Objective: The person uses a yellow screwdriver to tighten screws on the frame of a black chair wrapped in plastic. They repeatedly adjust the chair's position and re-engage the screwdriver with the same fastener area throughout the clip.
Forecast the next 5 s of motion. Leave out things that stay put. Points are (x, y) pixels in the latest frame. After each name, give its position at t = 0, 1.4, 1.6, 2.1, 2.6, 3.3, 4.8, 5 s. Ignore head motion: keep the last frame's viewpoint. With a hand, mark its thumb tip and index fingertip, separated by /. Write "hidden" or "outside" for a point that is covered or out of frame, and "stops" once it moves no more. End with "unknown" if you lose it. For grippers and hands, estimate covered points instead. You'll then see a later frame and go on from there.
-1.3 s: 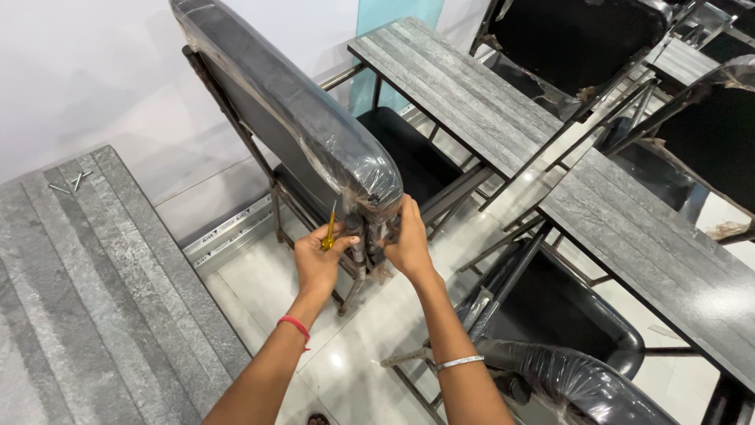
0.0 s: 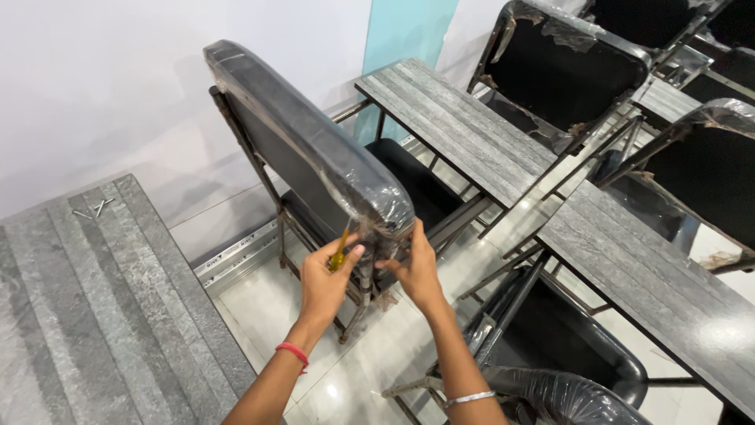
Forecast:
yellow screwdriver: (340, 251) (341, 253) (325, 255) (254, 273) (218, 205) (236, 156) (225, 146) (225, 149)
black plastic-wrapped chair: (319, 177) (320, 176) (329, 173) (329, 173) (329, 173) (329, 173) (338, 162) (338, 166)
left hand: (362, 250)/(355, 237) (364, 247)/(360, 235) (345, 247)/(344, 235) (272, 264)/(272, 268) (226, 201)/(231, 200) (232, 148)/(245, 154) (228, 138)/(239, 127) (230, 139)/(241, 130)
right hand: (377, 263)/(399, 214) (368, 281)/(417, 230) (385, 272)/(425, 249) (266, 311)/(277, 299) (233, 225)/(251, 218) (231, 166)/(240, 161) (225, 70)/(250, 54) (224, 68)/(250, 51)

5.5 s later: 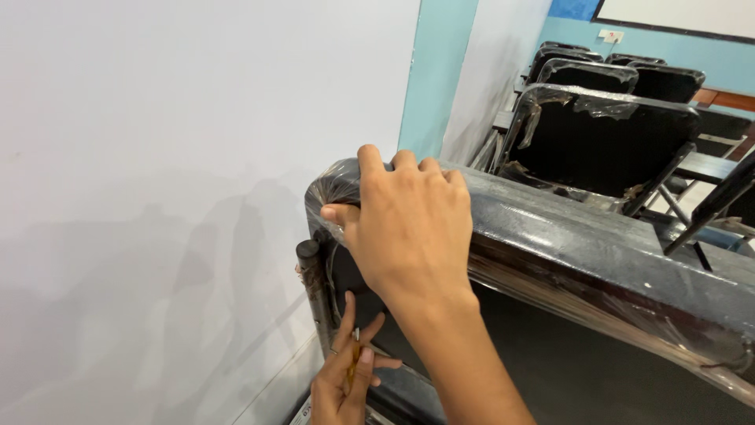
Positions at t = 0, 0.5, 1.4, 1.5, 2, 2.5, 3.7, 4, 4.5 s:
yellow screwdriver: (353, 360) (356, 362) (332, 337) (338, 338) (348, 333) (356, 350) (337, 397) (348, 408) (357, 407)
black plastic-wrapped chair: (531, 336) (535, 326) (503, 306) stops
left hand: (358, 342)/(352, 306) (362, 342)/(386, 341) (342, 325)/(364, 321) (346, 327)/(370, 333) (359, 322)/(379, 330) (383, 344)/(372, 379) (295, 331)/(304, 365) (307, 350)/(308, 330) (310, 367)/(321, 340)
right hand: (326, 213)/(375, 172) (316, 213)/(370, 177) (391, 263)/(451, 193) (433, 302)/(502, 244) (487, 332)/(512, 284) (374, 392)/(376, 377) (340, 409)/outside (334, 404)/outside (339, 402)/outside

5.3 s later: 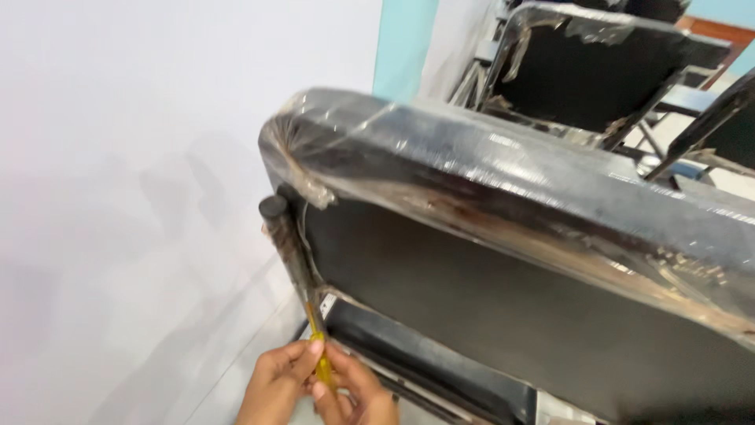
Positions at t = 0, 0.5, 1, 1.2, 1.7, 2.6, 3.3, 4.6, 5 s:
yellow screwdriver: (320, 346) (291, 337) (279, 353) (277, 359) (277, 347) (271, 339) (277, 337) stops
left hand: (318, 340)/(333, 354) (287, 329)/(310, 337) (272, 332)/(281, 343) (269, 331)/(285, 343) (272, 328)/(278, 341) (265, 330)/(269, 343) (267, 327)/(275, 339) (275, 322)/(279, 332) (273, 321)/(277, 331)
right hand: (316, 380)/(327, 340) (277, 386)/(294, 341) (271, 379)/(288, 351) (269, 382)/(281, 357) (268, 376)/(273, 365) (261, 385)/(266, 365) (264, 399)/(271, 361) (297, 328)/(259, 348) (294, 332)/(255, 349)

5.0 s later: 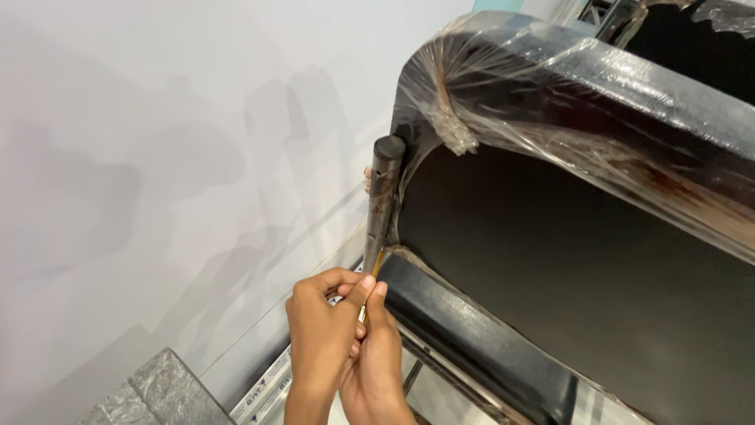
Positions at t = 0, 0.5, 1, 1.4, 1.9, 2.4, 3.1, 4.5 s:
yellow screwdriver: (369, 295) (362, 295) (361, 293) (361, 291) (359, 288) (364, 273) (364, 266) (367, 262)
left hand: (368, 272)/(370, 283) (360, 273)/(362, 288) (356, 275)/(361, 287) (357, 271)/(361, 284) (354, 269)/(359, 281) (321, 245)/(322, 251) (341, 248)/(352, 268) (362, 258)/(368, 268)
right hand: (381, 288)/(342, 296) (375, 287)/(337, 295) (374, 287)/(337, 299) (375, 288)/(338, 297) (374, 276)/(333, 284) (371, 271)/(350, 283) (367, 270)/(333, 274) (370, 263)/(336, 283)

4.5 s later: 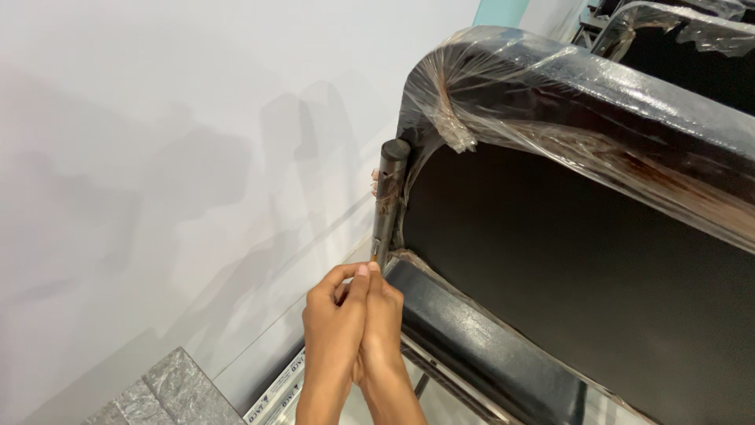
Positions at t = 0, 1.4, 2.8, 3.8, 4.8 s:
left hand: (366, 265)/(372, 275) (369, 268)/(368, 267) (377, 276)/(372, 272) (364, 271)/(368, 269) (388, 291)/(377, 277)
right hand: (373, 271)/(341, 290) (372, 271)/(349, 290) (368, 267)/(346, 308) (372, 264)/(347, 287) (365, 266)/(348, 294)

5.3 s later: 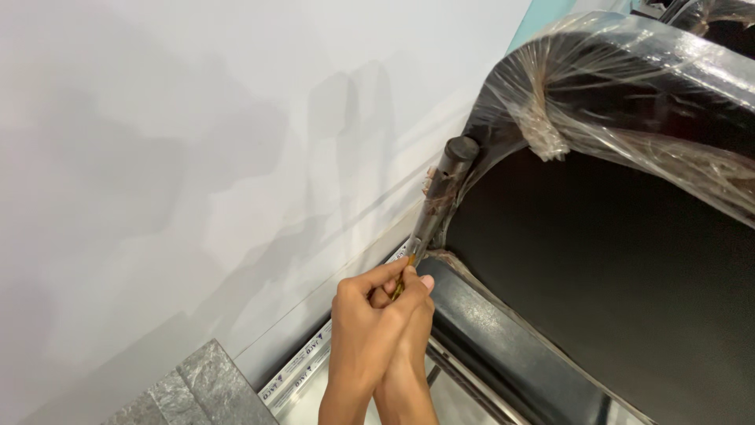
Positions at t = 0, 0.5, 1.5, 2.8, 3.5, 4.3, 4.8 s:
yellow screwdriver: (402, 280) (404, 266) (409, 264) (393, 289) (377, 268) (379, 261) (385, 261)
black plastic-wrapped chair: (619, 266) (619, 266) (619, 266) (619, 266) (619, 266) (626, 253) (625, 241)
left hand: (427, 275)/(409, 263) (405, 270)/(402, 263) (435, 299)/(415, 262) (396, 291)/(380, 287) (373, 282)/(366, 270) (370, 272)/(366, 272) (375, 273)/(373, 270)
right hand: (409, 270)/(393, 291) (392, 271)/(371, 292) (384, 274)/(386, 294) (399, 273)/(380, 272) (401, 267)/(393, 259) (435, 268)/(431, 254) (621, 237)/(592, 223)

